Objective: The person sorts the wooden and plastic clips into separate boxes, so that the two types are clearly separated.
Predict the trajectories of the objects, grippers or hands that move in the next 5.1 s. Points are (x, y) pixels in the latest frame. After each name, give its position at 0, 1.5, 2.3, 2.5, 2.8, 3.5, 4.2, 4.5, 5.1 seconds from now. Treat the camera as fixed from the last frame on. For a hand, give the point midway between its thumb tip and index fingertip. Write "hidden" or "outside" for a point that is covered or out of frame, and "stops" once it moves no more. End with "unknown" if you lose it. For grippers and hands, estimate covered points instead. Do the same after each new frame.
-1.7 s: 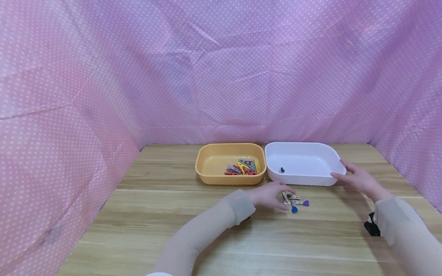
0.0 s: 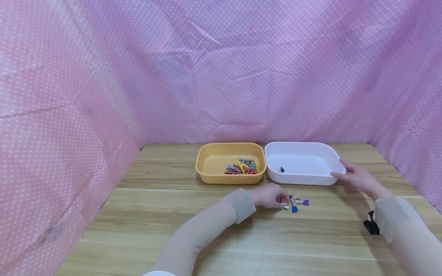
wooden clip with white heart: (285, 206) (277, 186) (277, 164) (278, 158) (279, 156) (279, 155) (275, 169) stops
left hand: (286, 208) (278, 190) (277, 166) (281, 162) (283, 159) (282, 158) (282, 156) (284, 156) (286, 159)

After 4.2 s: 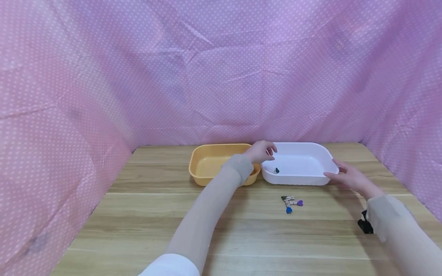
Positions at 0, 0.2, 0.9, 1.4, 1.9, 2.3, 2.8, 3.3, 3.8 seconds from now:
left hand: (275, 156) (277, 156) (279, 159) (279, 166) (278, 171) (278, 177) (284, 189) (287, 200) (290, 207)

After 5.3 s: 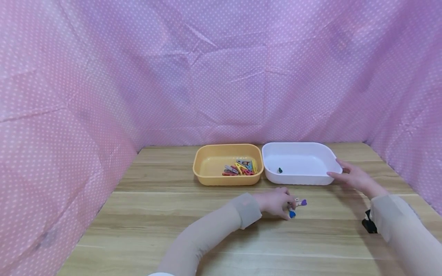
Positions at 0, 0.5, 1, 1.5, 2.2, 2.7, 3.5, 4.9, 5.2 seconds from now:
wooden clip with blue heart: (291, 212) (289, 217) (286, 214) (284, 203) (283, 194) (283, 181) (274, 157) hidden hidden
left hand: (293, 218) (288, 219) (285, 216) (286, 207) (286, 196) (284, 184) (275, 160) (278, 155) (277, 157)

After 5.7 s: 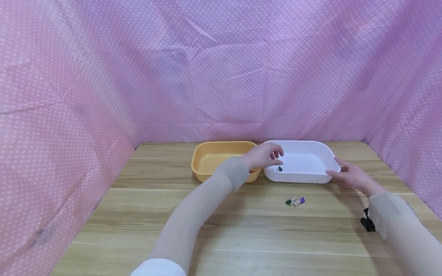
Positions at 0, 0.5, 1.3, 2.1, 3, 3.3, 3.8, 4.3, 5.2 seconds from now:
left hand: (283, 161) (284, 171) (287, 186) (297, 200) (297, 195) (294, 192) (294, 194) (292, 197) (295, 204)

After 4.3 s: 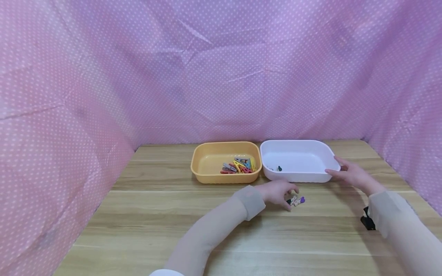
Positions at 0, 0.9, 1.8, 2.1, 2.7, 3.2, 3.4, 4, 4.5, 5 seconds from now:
wooden clip with dark green heart: (291, 200) (295, 203) (295, 200) (294, 197) (292, 191) (289, 185) (288, 182) (281, 168) (277, 156) (278, 154)
left hand: (296, 204) (300, 211) (301, 206) (300, 203) (297, 197) (295, 191) (293, 187) (286, 173) (281, 160) (282, 157)

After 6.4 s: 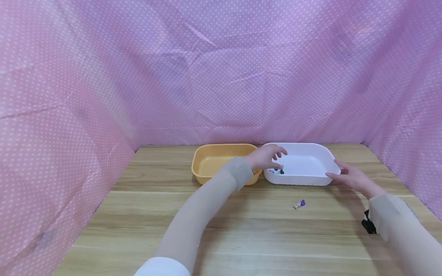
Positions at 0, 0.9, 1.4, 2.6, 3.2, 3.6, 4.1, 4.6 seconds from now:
left hand: (285, 162) (291, 176) (292, 183) (303, 200) (305, 203) (305, 205) (305, 207) (306, 209)

